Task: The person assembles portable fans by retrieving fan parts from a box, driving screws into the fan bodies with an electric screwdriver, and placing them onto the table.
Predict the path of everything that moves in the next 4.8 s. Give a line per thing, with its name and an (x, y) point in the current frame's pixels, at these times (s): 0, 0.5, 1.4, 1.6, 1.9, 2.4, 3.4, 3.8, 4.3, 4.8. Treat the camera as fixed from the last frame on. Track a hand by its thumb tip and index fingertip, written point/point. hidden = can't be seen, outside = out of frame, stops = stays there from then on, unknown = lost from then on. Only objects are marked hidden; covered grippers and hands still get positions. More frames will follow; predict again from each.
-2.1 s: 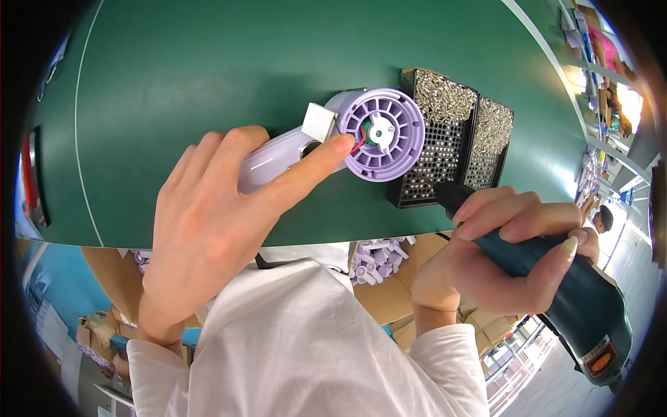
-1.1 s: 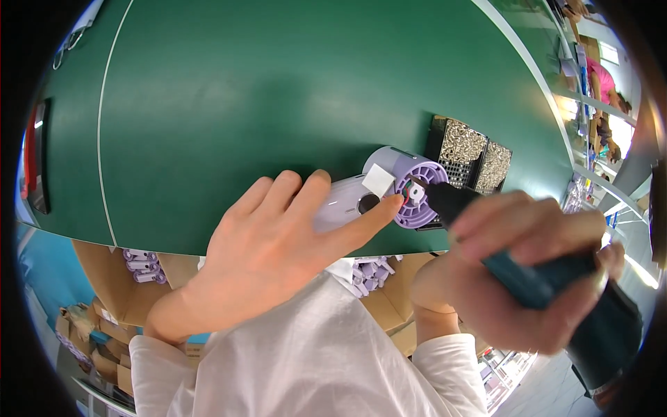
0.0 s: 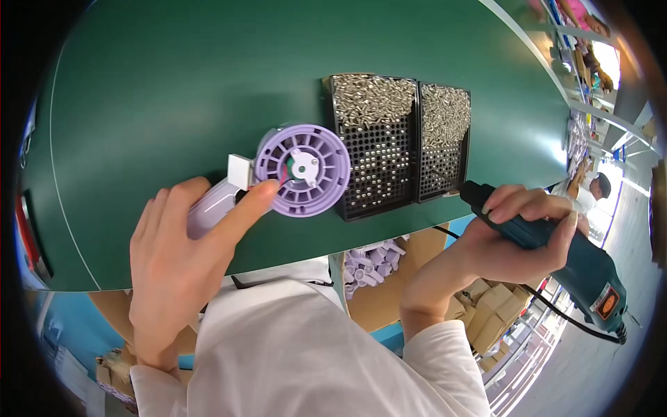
teal electric screwdriver: (547, 245) (541, 226) (484, 329) (497, 329) (493, 299) (515, 247) (534, 128) (525, 115) (494, 118) hidden
lilac handheld fan: (266, 179) (261, 175) (283, 192) (284, 193) (286, 193) (283, 191) hidden hidden hidden hidden
left hand: (220, 231)/(261, 189) (230, 221)/(265, 182) (222, 242)/(270, 205) (223, 243)/(275, 205) (226, 245)/(278, 204) (238, 242)/(276, 195) unknown
right hand: (574, 226)/(558, 211) (561, 205)/(556, 189) outside/(580, 376) outside/(596, 375) (552, 384)/(593, 290) (507, 235)/(521, 187) (563, 122)/(550, 122) (554, 107)/(546, 110) (513, 129)/(489, 116) (411, 235)/(405, 232)

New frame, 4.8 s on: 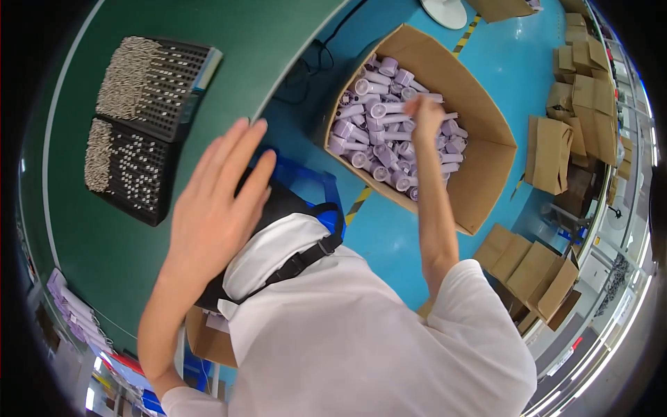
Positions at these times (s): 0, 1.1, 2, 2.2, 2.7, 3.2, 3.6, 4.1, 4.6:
lilac handheld fan: hidden hidden (112, 153) (37, 227) (48, 219) (49, 217) (51, 224) stops
lilac handheld fan: hidden hidden (321, 7) (30, 194) (52, 141) (55, 170) (59, 204) hidden hidden
left hand: (253, 191)/(265, 157) (261, 169)/(283, 137) (168, 245)/(161, 170) (62, 260)/(62, 230) (61, 235)/(60, 234) (80, 218)/(56, 223) (186, 260)/(155, 237) (155, 273)/(159, 221) (161, 272)/(161, 222)
right hand: (420, 98)/(412, 101) (354, 159)/(354, 144) (292, 101)/(272, 35) (29, 195)/(39, 174) (47, 141)/(68, 128) (57, 186)/(60, 138) (451, 45)/(446, 47) (408, 182)/(408, 172) (389, 162)/(402, 153)

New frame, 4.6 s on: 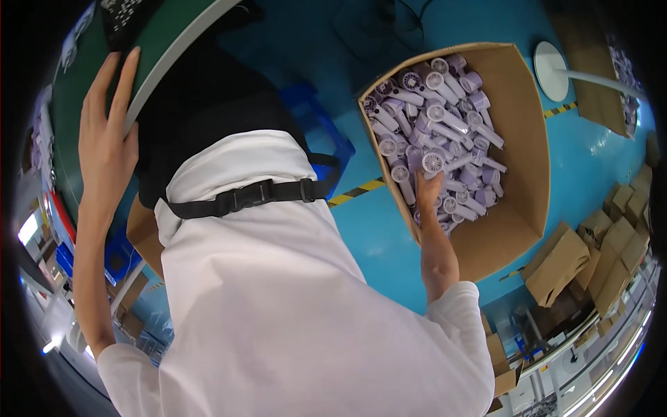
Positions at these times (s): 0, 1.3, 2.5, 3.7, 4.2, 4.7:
lilac handheld fan: hidden hidden hidden hidden (498, 167) outside

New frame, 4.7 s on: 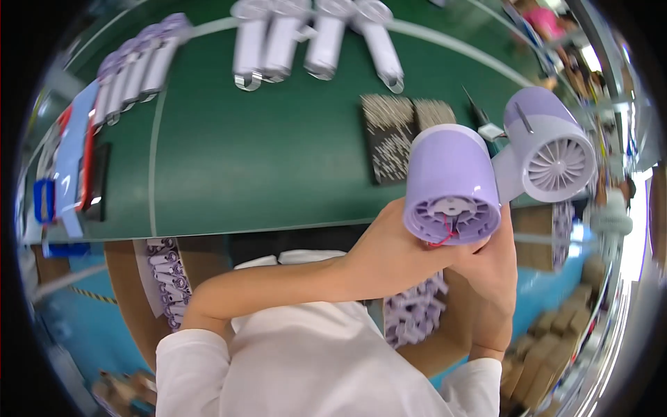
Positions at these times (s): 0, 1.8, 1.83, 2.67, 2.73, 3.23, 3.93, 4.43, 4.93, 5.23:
teal electric screwdriver: (484, 120) (484, 120) (484, 120) (484, 120) (491, 118) (484, 127) (506, 113) (550, 40) (549, 100) (538, 100)
lilac handheld fan: (249, 42) (229, 36) (233, 35) (266, 27) stops
lilac handheld fan: (281, 40) (260, 47) (264, 47) (294, 40) (293, 40) (298, 42) stops
lilac handheld fan: (327, 40) (293, 45) (298, 44) (326, 33) stops
lilac handheld fan: (379, 44) (330, 44) (333, 44) (355, 31) stops
lilac handheld fan: (451, 193) (385, 51) stops
lilac handheld fan: (534, 158) (407, 48) stops
left hand: (472, 251)/(467, 213) (243, 54)/(216, 32) (246, 53)/(219, 31) (298, 109)/(319, 59) (297, 106)/(317, 61) (415, 198)/(436, 171) (448, 170)/(473, 150) (462, 87)/(486, 42) outside outside
right hand: (435, 244)/(466, 178) (403, 66)/(416, 60) (405, 67)/(417, 60) (478, 113)/(492, 109) (481, 129)/(498, 124) (480, 147)/(493, 143) (485, 145)/(512, 125) (540, 100)/(525, 71) (526, 103)/(535, 104) (495, 90)/(507, 95)

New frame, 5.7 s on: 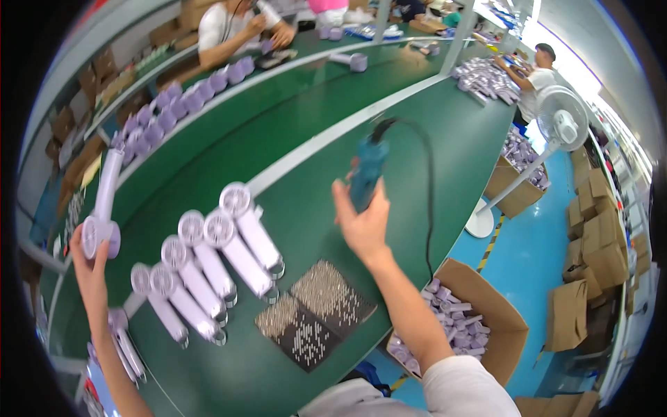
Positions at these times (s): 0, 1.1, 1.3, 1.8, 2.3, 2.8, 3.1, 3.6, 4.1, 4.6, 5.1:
teal electric screwdriver: (367, 172) (328, 328) (341, 324) (297, 348) (287, 347) (295, 363) (255, 389) (248, 390) (248, 391) (287, 386) (283, 342)
lilac handheld fan: (104, 208) (227, 393) (229, 391) (241, 387) (244, 387) (243, 386) (246, 384) (251, 382) (256, 382) (249, 384) (239, 389)
left hand: (101, 243)/(86, 223) (245, 397)/(234, 374) (248, 388)/(238, 364) (269, 380)/(255, 361) (271, 380)/(257, 361) (269, 379)/(252, 364) (273, 377)/(252, 362) (274, 378)/(254, 362) (274, 377)/(256, 363) (277, 386)/(259, 372) (244, 408)/(187, 377)
right hand: (337, 184)/(353, 180) (282, 312)/(291, 297) (274, 317)/(284, 307) (307, 329)/(287, 317) (291, 324)/(283, 315) (286, 349)/(294, 346) (244, 399)/(227, 372) (246, 396)/(221, 370) (245, 398)/(225, 379) (283, 404)/(257, 380) (289, 317)/(277, 307)

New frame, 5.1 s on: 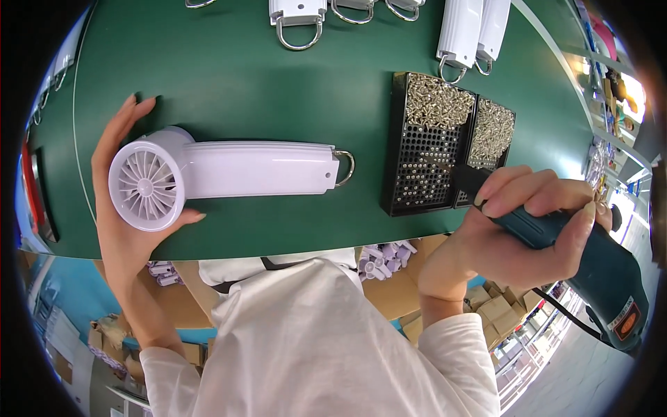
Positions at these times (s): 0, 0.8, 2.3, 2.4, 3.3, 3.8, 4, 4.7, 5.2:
teal electric screwdriver: (563, 238) (570, 251) (545, 380) (544, 377) (392, 414) (517, 354) (559, 278) (553, 283) (512, 361)
lilac handheld fan: (219, 172) (83, 218) (292, 174) (293, 172) (290, 174) (305, 169) (314, 167) (314, 172) (322, 188)
right hand: (594, 223)/(598, 196) (588, 217)/(575, 193) unknown

